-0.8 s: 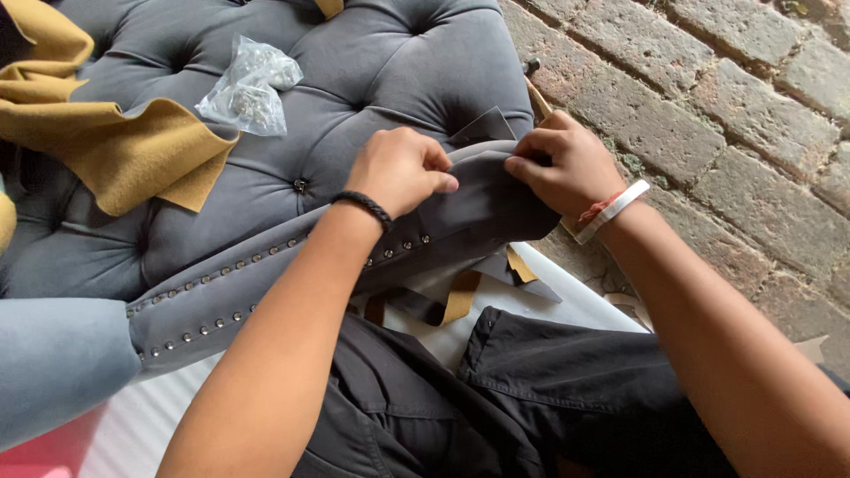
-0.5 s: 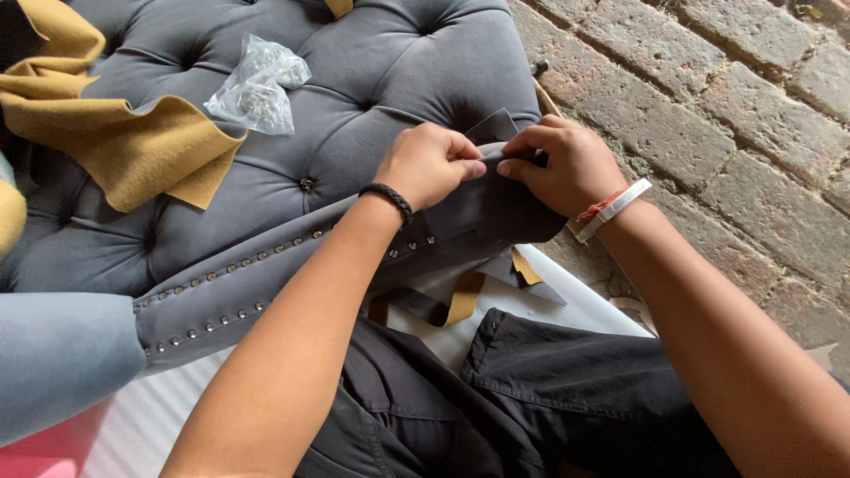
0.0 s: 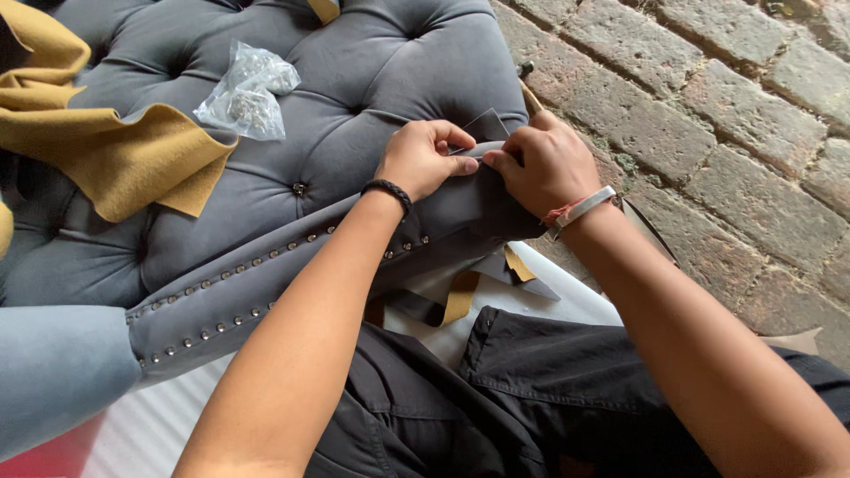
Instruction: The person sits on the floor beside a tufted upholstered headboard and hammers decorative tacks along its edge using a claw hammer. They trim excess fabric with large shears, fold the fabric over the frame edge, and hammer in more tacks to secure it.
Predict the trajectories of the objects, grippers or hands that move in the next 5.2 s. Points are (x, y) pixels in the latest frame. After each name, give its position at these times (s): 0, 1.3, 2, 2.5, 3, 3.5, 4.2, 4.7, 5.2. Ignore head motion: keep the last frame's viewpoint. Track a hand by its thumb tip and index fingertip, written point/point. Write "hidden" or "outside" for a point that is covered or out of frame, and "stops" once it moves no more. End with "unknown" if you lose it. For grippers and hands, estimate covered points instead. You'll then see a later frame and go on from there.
grey upholstery fabric flap: (478, 170) (471, 171) (502, 174) (504, 175) (501, 177) (479, 169) (513, 166) (521, 157) hidden
left hand: (475, 167)/(468, 143) (453, 173)/(450, 168) (489, 173)/(482, 151) (498, 167)/(490, 153) (495, 168)/(486, 155) (458, 174)/(442, 155) (504, 158)/(489, 144) (513, 144)/(500, 128) (540, 143)/(533, 133)
right hand: (493, 158)/(511, 155) (479, 164)/(489, 155) (522, 177)/(531, 163) (515, 162)/(541, 153) (505, 164)/(519, 150) (499, 153)/(513, 138) (545, 145)/(539, 145) (520, 130)/(524, 117) (322, 168)/(325, 171)

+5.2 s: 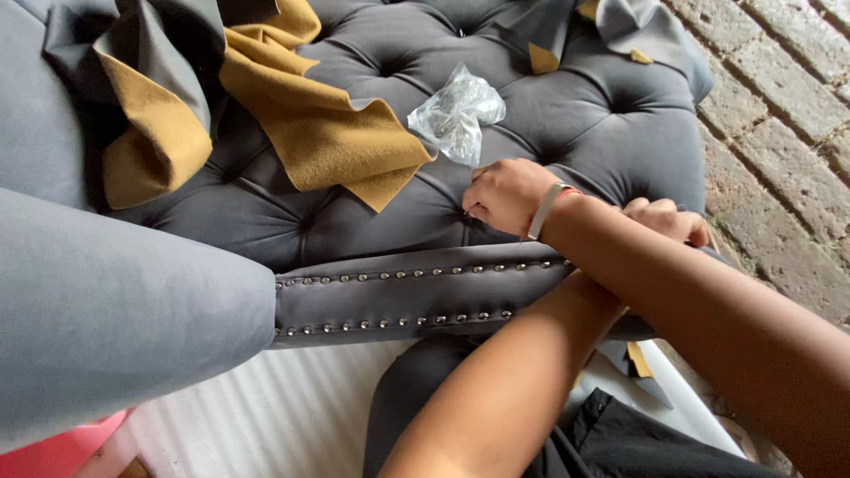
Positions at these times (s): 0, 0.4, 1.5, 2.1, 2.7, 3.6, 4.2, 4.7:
wooden-handled hammer: (759, 252) (759, 252) (759, 252) (759, 252) (759, 252) (759, 252) (738, 263) (822, 348)
silver decorative tack: hidden (472, 212) (676, 285) (667, 281) (663, 278) (667, 284) (658, 272) (663, 266)
left hand: (701, 262)/(693, 248) (707, 260)/(699, 242) (671, 277)/(667, 266) (669, 285)/(666, 274) (666, 281)/(658, 269) (656, 288)/(654, 274) (650, 271)/(648, 261) (662, 269)/(656, 256)
right hand: (476, 210)/(475, 213) (478, 203)/(478, 203) (686, 286)/(678, 288) (675, 274)/(679, 280) (670, 275)/(677, 281) (702, 275)/(692, 294) (711, 308)/(721, 304) (816, 403)/(821, 390)

